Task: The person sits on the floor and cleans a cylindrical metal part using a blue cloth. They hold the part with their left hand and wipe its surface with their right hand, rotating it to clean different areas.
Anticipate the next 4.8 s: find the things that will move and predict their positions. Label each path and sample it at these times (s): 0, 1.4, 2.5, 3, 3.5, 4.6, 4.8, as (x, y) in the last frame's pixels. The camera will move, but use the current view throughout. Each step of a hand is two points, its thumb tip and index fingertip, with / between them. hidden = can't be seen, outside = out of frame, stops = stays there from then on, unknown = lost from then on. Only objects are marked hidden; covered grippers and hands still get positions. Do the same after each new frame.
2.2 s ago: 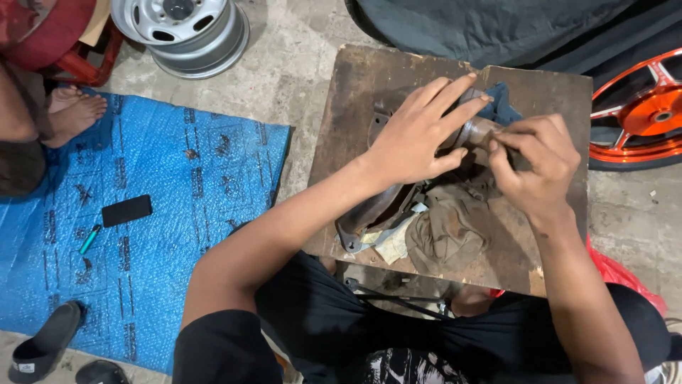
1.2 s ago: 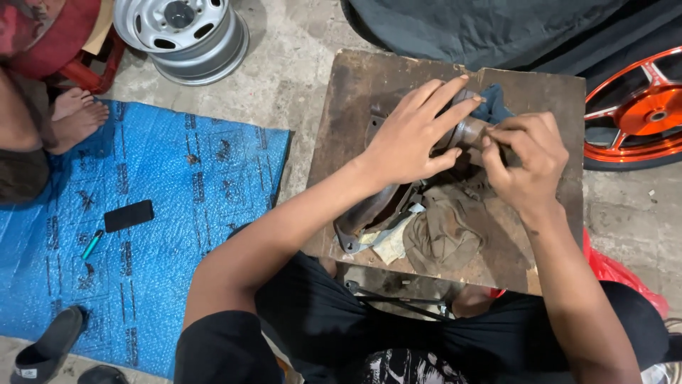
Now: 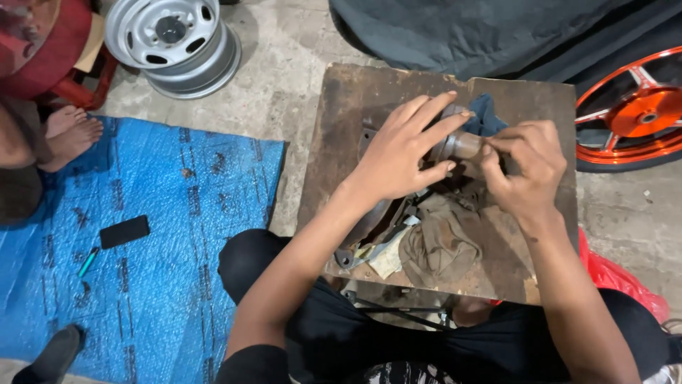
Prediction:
small piece of sandpaper: (487, 145) (471, 146) stops
right hand: (490, 140)/(491, 146) (473, 144)/(474, 147) (478, 132)/(478, 141) (478, 135)/(477, 142) stops

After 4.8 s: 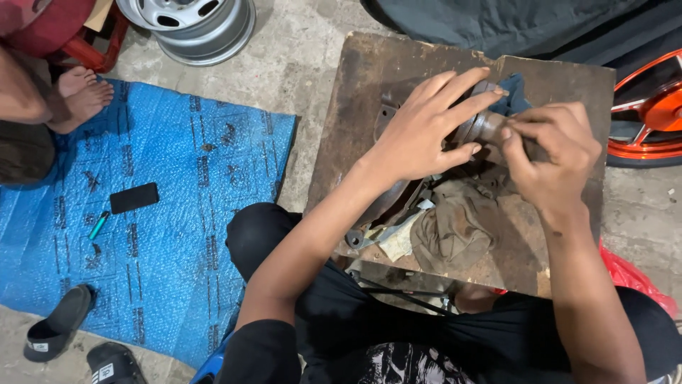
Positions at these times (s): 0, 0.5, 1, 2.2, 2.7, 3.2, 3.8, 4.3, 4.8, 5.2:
small piece of sandpaper: (506, 128) (510, 123) (513, 120) (502, 128) (515, 121) (516, 123) (511, 128) (525, 123) (522, 124) (510, 131)
right hand: (509, 121)/(509, 127) (514, 118)/(510, 125) (516, 112)/(513, 123) (505, 122)/(503, 129) (517, 117)/(514, 126) (520, 119)/(513, 127) (513, 126)/(507, 132) (531, 120)/(517, 126) (522, 119)/(517, 122) (513, 125)/(510, 130)

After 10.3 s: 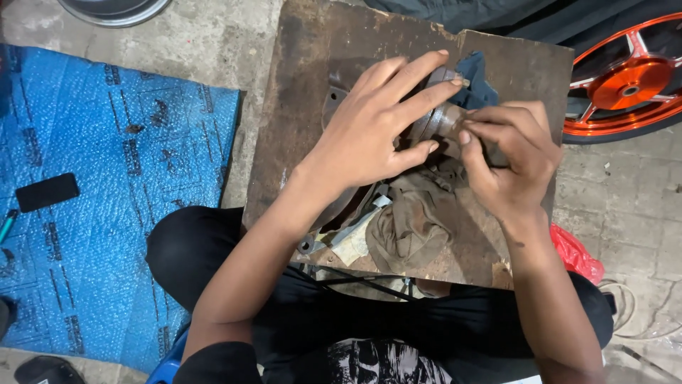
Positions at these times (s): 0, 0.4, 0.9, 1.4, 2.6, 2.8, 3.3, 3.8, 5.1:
small piece of sandpaper: (465, 130) (472, 120) (468, 124) (458, 133) (464, 128) (468, 119) (452, 122) hidden hidden
right hand: (468, 124)/(466, 129) (472, 112)/(471, 119) (470, 119)/(471, 123) (456, 130)/(464, 134) (464, 127)/(462, 124) (471, 116)/(467, 111) (453, 125)/(450, 117) (441, 139)/(444, 120) (431, 162)/(447, 108)

